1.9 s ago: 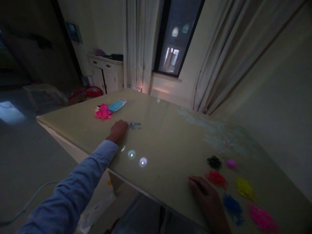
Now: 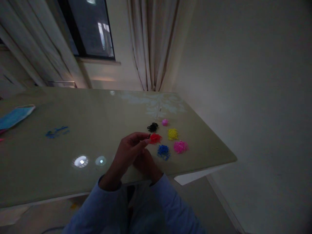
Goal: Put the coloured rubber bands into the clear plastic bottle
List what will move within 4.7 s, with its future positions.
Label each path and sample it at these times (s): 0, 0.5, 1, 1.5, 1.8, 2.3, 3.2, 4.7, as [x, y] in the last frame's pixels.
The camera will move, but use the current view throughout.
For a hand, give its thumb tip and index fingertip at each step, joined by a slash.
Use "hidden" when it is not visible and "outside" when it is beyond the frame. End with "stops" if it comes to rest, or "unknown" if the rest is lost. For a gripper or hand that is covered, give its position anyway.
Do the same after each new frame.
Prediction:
black rubber band: [150, 135] [151, 124] hidden hidden hidden hidden hidden hidden
blue rubber band: [66, 132] [66, 132] [66, 132] [66, 132] [66, 132] [66, 132] [68, 137] [171, 148]
left hand: [150, 140]/[149, 137] [148, 125]/[151, 124] [147, 126]/[150, 124] [117, 134]/[119, 132] [84, 147]/[89, 147] [58, 152]/[65, 152] [54, 151]/[63, 150] [126, 158]/[126, 156]

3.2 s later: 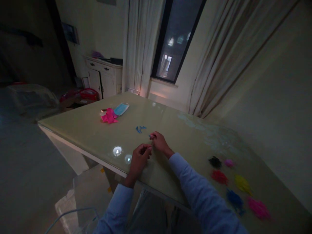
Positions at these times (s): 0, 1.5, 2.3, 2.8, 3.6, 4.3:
blue rubber band: [150, 137] [255, 206] [243, 202] hidden hidden hidden
dark rubber band: hidden [147, 134] [147, 134] [147, 134] [144, 132] [142, 131]
left hand: [151, 147]/[151, 147] [192, 182]/[187, 178] [192, 182]/[188, 178] [193, 182]/[190, 180] [141, 135]/[140, 131] [139, 133]/[142, 131]
right hand: [152, 136]/[150, 139] [259, 210]/[250, 204] [245, 205]/[238, 200] [240, 202]/[237, 199] [196, 189]/[192, 188] [196, 188]/[193, 187]

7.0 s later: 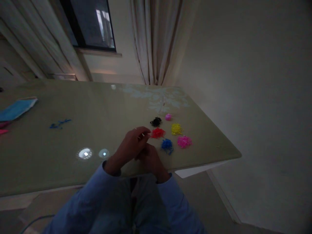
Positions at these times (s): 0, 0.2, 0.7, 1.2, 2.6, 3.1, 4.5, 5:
blue rubber band: hidden hidden hidden hidden hidden [53, 124] [151, 146] [168, 142]
left hand: [148, 136]/[150, 135] [109, 147]/[110, 147] [97, 151]/[103, 149] [97, 152]/[104, 148] [94, 150]/[98, 150] [93, 150]/[97, 150] [100, 152]/[102, 150] [101, 152]/[102, 150]
right hand: [132, 152]/[131, 152] [132, 153]/[132, 153] [108, 142]/[109, 139] [77, 125]/[79, 120] [56, 126]/[63, 129] [57, 125]/[60, 127] [153, 150]/[155, 147] [170, 144]/[169, 142]

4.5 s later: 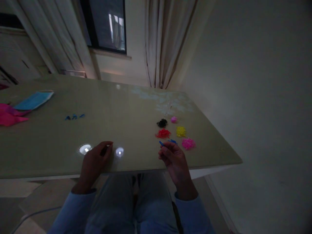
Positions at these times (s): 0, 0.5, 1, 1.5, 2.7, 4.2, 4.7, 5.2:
blue rubber band: [161, 144] [174, 143] hidden hidden hidden hidden hidden hidden
blue rubber band: hidden hidden hidden hidden hidden [163, 139] [173, 141] hidden
left hand: [112, 146]/[112, 145] [112, 146]/[112, 145] [112, 146]/[113, 144] [79, 121]/[78, 114] [80, 115]/[83, 116] [160, 139]/[162, 140] [170, 142]/[169, 145] [168, 140]/[170, 140]
right hand: [163, 148]/[164, 145] [176, 145]/[174, 143] [155, 151]/[152, 148] [136, 150]/[134, 150] [136, 150]/[137, 150] unknown

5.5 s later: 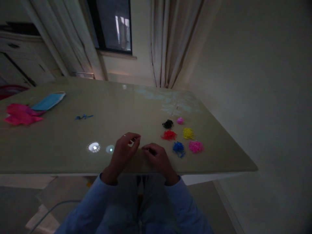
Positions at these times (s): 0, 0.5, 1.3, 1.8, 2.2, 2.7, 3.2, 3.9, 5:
blue rubber band: [90, 116] [90, 116] [90, 117] [91, 116] [99, 122] [117, 137] [156, 142] [181, 144] hidden
left hand: [139, 139]/[140, 138] [112, 144]/[115, 144] [112, 143]/[117, 142] [111, 143]/[115, 141] [109, 142]/[114, 141] [109, 142]/[111, 142] [110, 143]/[109, 142] [111, 144]/[110, 144] [113, 140]/[114, 140]
right hand: [145, 151]/[141, 150] [118, 122]/[118, 118] [96, 117]/[97, 119] [95, 113]/[95, 115] [99, 116]/[99, 117] [119, 139]/[122, 141] [158, 145]/[159, 146] [183, 146]/[182, 144] [142, 147]/[139, 144]

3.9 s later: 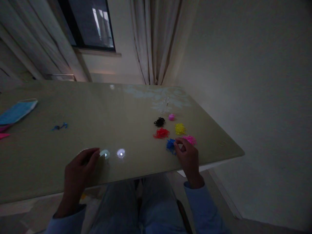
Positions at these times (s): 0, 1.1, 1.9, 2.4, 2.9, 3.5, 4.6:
blue rubber band: [65, 125] [65, 125] hidden hidden [71, 130] [104, 151] [176, 142]
left hand: [99, 152]/[98, 151] [101, 147]/[103, 146] [77, 126]/[80, 126] [64, 126]/[74, 122] [69, 133]/[72, 127] [101, 152]/[101, 145] [171, 143]/[177, 141]
right hand: [176, 143]/[174, 141] [134, 150]/[130, 147] [133, 147]/[135, 145] [133, 147]/[135, 145] [132, 147]/[134, 146] [133, 148]/[131, 148] [130, 151]/[127, 151]

